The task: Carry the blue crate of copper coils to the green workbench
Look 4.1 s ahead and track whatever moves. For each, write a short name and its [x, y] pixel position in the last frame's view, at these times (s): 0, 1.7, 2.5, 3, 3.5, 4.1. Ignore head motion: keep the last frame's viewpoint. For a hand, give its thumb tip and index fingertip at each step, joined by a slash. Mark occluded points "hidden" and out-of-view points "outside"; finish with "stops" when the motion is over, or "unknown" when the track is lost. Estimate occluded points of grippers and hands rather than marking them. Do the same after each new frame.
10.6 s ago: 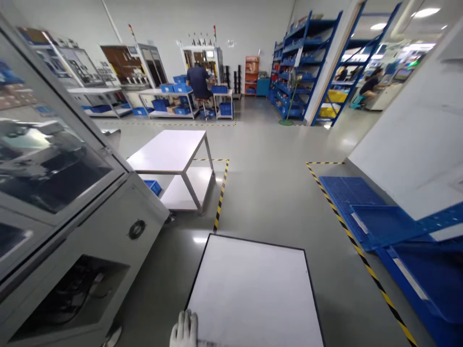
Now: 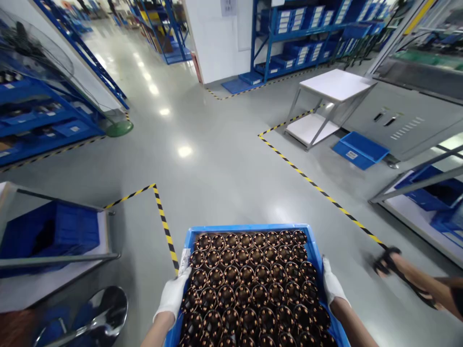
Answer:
blue crate of copper coils: [252, 291] [242, 122] [258, 84] [269, 73] [267, 90] [282, 83]
left hand: [189, 267]/[190, 270] [216, 113]/[213, 120] [232, 84]/[231, 88] [247, 71]/[245, 72] [251, 84]/[247, 86] [268, 76]/[265, 79]
right hand: [321, 247]/[318, 258] [272, 116]/[274, 126] [279, 91]/[281, 95] [286, 83]/[288, 88] [280, 102]/[280, 107] [296, 93]/[294, 97]

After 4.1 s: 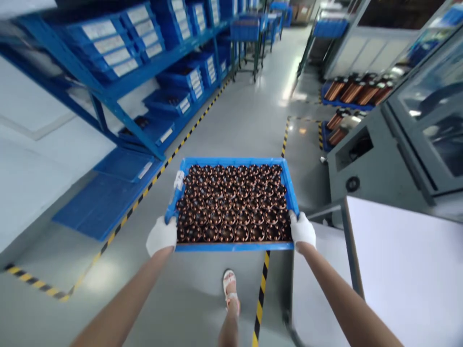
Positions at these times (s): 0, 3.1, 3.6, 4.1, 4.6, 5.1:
blue crate of copper coils: [233, 203] [266, 65] [279, 59] [285, 57] [286, 61] [288, 61]
left hand: [174, 215]/[169, 220] [267, 67]/[266, 70] [279, 68]/[279, 69] [285, 64]/[283, 67] [286, 67]/[284, 70] [289, 62]/[286, 65]

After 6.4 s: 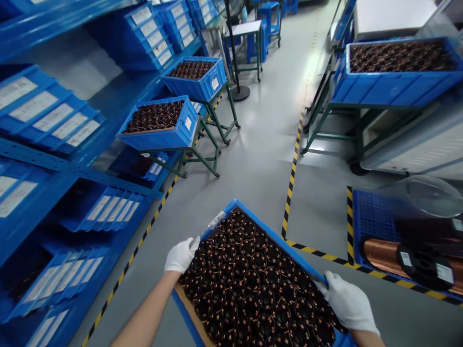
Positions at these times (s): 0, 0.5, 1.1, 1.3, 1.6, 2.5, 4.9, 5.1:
blue crate of copper coils: [250, 287] [258, 229] [259, 169] [263, 150] [267, 127] [274, 68] outside outside
left hand: [197, 239]/[195, 248] [205, 205]/[205, 217] [218, 160]/[217, 173] [220, 146]/[218, 158] [224, 121]/[222, 133] [242, 62]/[242, 75] outside/[287, 4] outside/[287, 4]
right hand: [321, 281]/[326, 281] [309, 205]/[315, 206] [304, 151]/[308, 151] [299, 130]/[304, 129] [293, 106]/[300, 105] [308, 58]/[309, 72] unknown

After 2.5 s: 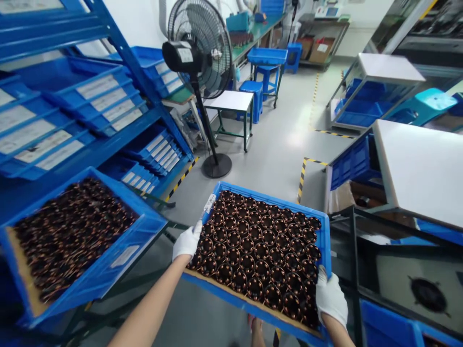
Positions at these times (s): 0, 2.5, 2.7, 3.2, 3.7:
blue crate of copper coils: [257, 254] [312, 82] [312, 82] [312, 77] [314, 69]
left hand: [200, 221]/[199, 235] [294, 79]/[290, 87] [294, 77]/[290, 84] [294, 70]/[292, 78] [296, 63]/[292, 71]

